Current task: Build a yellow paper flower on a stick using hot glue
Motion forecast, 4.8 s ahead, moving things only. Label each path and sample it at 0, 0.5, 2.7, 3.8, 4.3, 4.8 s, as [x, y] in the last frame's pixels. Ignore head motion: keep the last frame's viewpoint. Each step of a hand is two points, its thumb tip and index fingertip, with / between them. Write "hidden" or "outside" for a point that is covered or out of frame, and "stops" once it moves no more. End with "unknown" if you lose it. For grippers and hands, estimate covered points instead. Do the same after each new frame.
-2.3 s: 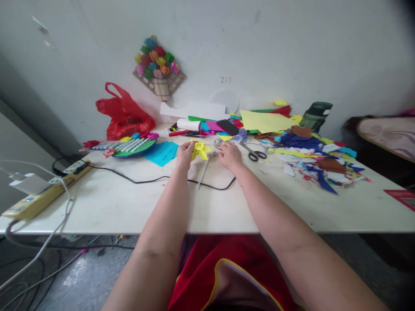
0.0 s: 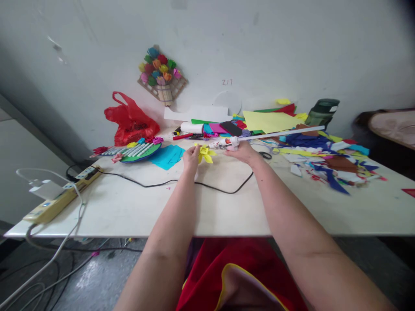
white hot glue gun: [228, 143] hidden [225, 143] [214, 154] [211, 156] [208, 165]
left hand: [199, 145]/[202, 147] [200, 145]/[203, 147] [199, 144]/[201, 147] [191, 140]/[193, 143] [198, 142]/[200, 145] [205, 145]/[206, 147]

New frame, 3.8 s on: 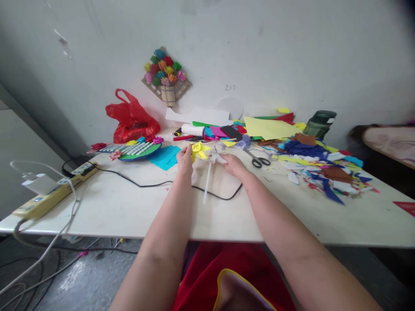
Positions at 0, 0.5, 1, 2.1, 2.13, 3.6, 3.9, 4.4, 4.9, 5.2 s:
yellow paper flower: [199, 151] [204, 155] [209, 158] [212, 162] [212, 162] [211, 163] [210, 162] [209, 160] [207, 156] [208, 156]
white hot glue gun: [215, 157] [213, 159] [214, 166] stops
left hand: [192, 142]/[194, 145] [200, 144]/[201, 147] [206, 148]/[206, 150] [213, 153]/[212, 154] [213, 153]/[212, 154] [209, 159]/[209, 154] [208, 159]/[209, 154] [206, 158]/[207, 153] [203, 155]/[203, 151] [205, 154]/[203, 150]
right hand: [222, 163]/[217, 156] [219, 161]/[217, 160] [222, 152]/[219, 148] [218, 161]/[212, 157] [218, 160]/[212, 157] [217, 160]/[211, 156] [218, 159]/[212, 155] [218, 159]/[215, 156] [222, 158]/[220, 157] [224, 156]/[225, 161]

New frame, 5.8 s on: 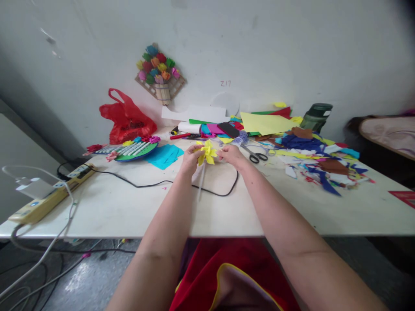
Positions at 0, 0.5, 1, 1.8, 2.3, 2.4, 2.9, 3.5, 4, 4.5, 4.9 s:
yellow paper flower: [207, 152] [209, 152] [210, 152] [211, 159] [210, 151] [211, 151] [210, 156] [211, 163] [210, 163] [213, 166] [213, 166]
thin white stick: [219, 146] [220, 141] [223, 139] [218, 141] [224, 139] [223, 139] [221, 141] [218, 145] stops
left hand: [205, 152]/[203, 147] [202, 148]/[200, 139] [202, 153]/[200, 141] [206, 150]/[210, 152] [203, 146]/[205, 148] [204, 146]/[206, 148] [202, 145]/[207, 143] [208, 155]/[210, 150] [206, 150]/[208, 144] [211, 155]/[211, 152] [212, 157]/[212, 152]
right hand: [217, 153]/[221, 158] [220, 149]/[222, 152] [222, 145]/[222, 148] [217, 147]/[219, 149] [221, 145]/[221, 145] [221, 147]/[221, 145] [219, 151]/[218, 147] [218, 153]/[218, 150] [216, 153]/[214, 149] stops

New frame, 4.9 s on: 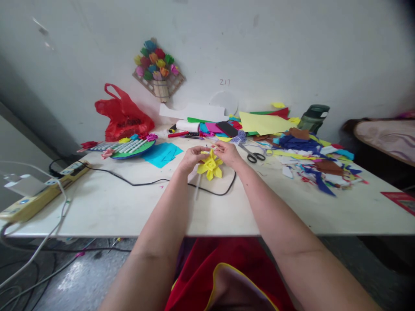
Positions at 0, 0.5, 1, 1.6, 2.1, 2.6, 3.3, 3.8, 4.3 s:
right hand: [214, 152]/[210, 148] [215, 152]/[210, 148] [213, 152]/[210, 150] [215, 153]/[213, 150] [216, 153]/[215, 151] [216, 153]/[216, 152] [215, 154]/[213, 153] [212, 153]/[218, 156] [212, 155]/[217, 159]

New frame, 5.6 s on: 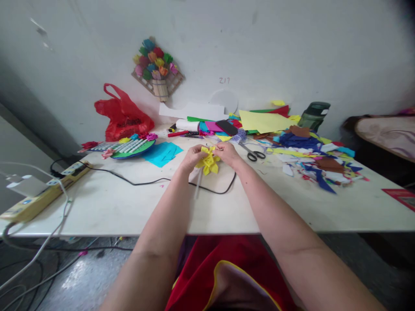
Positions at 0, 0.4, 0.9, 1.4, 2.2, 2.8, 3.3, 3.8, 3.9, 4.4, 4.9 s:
right hand: [213, 152]/[219, 154] [213, 152]/[217, 154] [212, 152]/[217, 154] [212, 151]/[217, 154] [212, 149]/[213, 153] [214, 148]/[210, 146] [213, 150]/[208, 147] stops

